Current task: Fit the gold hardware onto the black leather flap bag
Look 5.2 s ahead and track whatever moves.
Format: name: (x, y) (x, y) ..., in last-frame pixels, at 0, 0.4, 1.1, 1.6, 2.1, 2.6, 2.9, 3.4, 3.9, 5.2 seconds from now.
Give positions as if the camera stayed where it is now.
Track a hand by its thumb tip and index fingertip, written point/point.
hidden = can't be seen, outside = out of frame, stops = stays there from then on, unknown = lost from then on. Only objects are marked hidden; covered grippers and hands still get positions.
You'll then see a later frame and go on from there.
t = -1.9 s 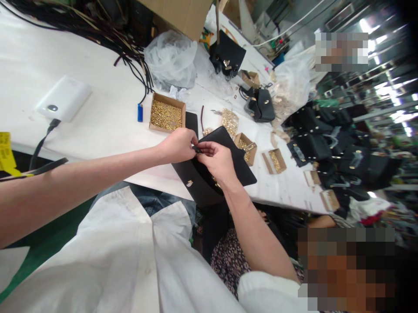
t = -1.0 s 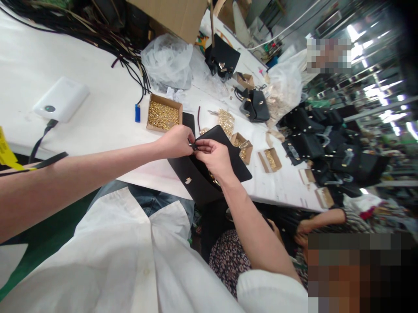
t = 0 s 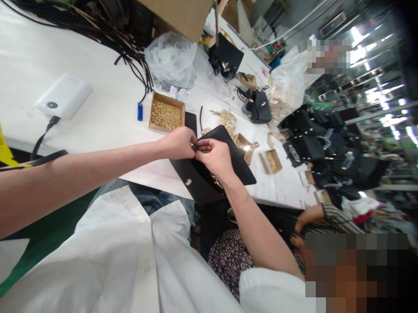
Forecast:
left hand: (190, 154)/(196, 148) (189, 150)/(194, 147) (193, 148)/(198, 146) (194, 149)/(198, 145) (196, 150)/(199, 146) (205, 167)/(199, 143) (200, 168)/(197, 140) (209, 165)/(193, 146) (194, 163)/(183, 150) (198, 189)/(194, 148)
right hand: (195, 154)/(196, 145) (195, 154)/(195, 144) (199, 151)/(198, 142) (199, 151)/(197, 141) (199, 150)/(196, 141) (201, 151)/(197, 146) (198, 149)/(196, 142) (198, 154)/(194, 144) (193, 159)/(188, 152) (193, 161)/(190, 152)

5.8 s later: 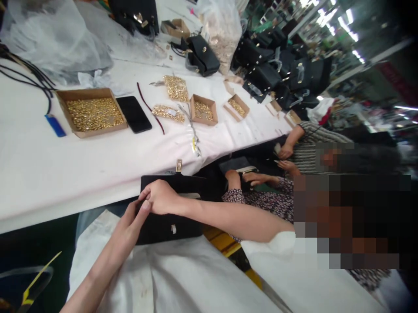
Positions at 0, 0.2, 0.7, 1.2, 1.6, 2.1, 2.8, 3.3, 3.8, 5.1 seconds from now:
black leather flap bag: (172, 211) (169, 208) (164, 210) (162, 208) (161, 207) (154, 207) (152, 209) (153, 210) (153, 209) (149, 207)
left hand: (148, 200)/(147, 197) (146, 200)/(143, 195) (143, 207)/(151, 203) (135, 212)/(146, 203) (134, 212)/(137, 211) (130, 219)/(132, 220) (126, 221)/(125, 224) (125, 222)/(121, 225) (119, 224)/(118, 227) (111, 232)/(108, 234)
right hand: (144, 208)/(140, 204) (143, 206)/(140, 201) (145, 211)/(141, 200) (144, 217)/(136, 200) (141, 218)/(135, 202) (135, 219)/(129, 200) (131, 220)/(120, 207) (133, 218)/(126, 206) (130, 218)/(129, 215) (124, 222)/(125, 219)

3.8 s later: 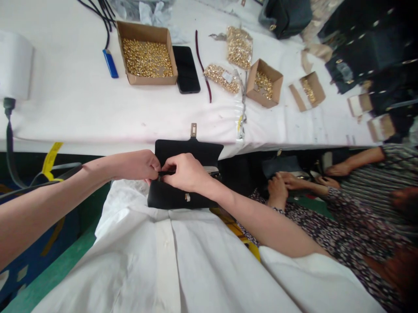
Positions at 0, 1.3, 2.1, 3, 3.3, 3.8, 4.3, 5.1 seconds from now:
black leather flap bag: (185, 176) (182, 173) (178, 171) (175, 171) (176, 170) (173, 171) stops
left hand: (153, 178)/(152, 181) (145, 182)/(143, 183) (143, 182)/(139, 183) (143, 182)/(144, 185) (151, 183)/(150, 184) (148, 181)/(146, 168) (144, 190)/(143, 171) (144, 192)/(136, 172)
right hand: (163, 177)/(162, 174) (157, 178)/(157, 176) (155, 178)/(157, 177) (154, 178)/(149, 173) (154, 177)/(150, 171) (150, 181)/(145, 175) (146, 179)/(140, 171) (141, 174)/(134, 168)

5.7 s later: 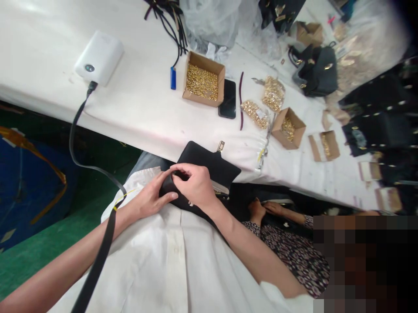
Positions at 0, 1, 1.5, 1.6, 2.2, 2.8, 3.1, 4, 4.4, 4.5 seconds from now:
black leather flap bag: (199, 181) (213, 190) (213, 191) (213, 191) (212, 191) (208, 192) (208, 193) (205, 190) stops
left hand: (176, 194)/(174, 167) (196, 188)/(198, 168) (196, 182)/(192, 167) (198, 185)/(193, 167) (185, 174)/(191, 171) (176, 174)/(183, 176) (178, 176)/(186, 177) (177, 185)/(179, 189) (174, 178)/(172, 190) (173, 177)/(173, 188)
right hand: (176, 173)/(169, 168) (194, 174)/(192, 168) (188, 175)/(192, 167) (189, 175)/(191, 168) (186, 176)/(182, 172) (180, 179)/(180, 172) (183, 181)/(181, 173) (181, 183)/(176, 177) (178, 182)/(174, 177) (176, 181)/(173, 176)

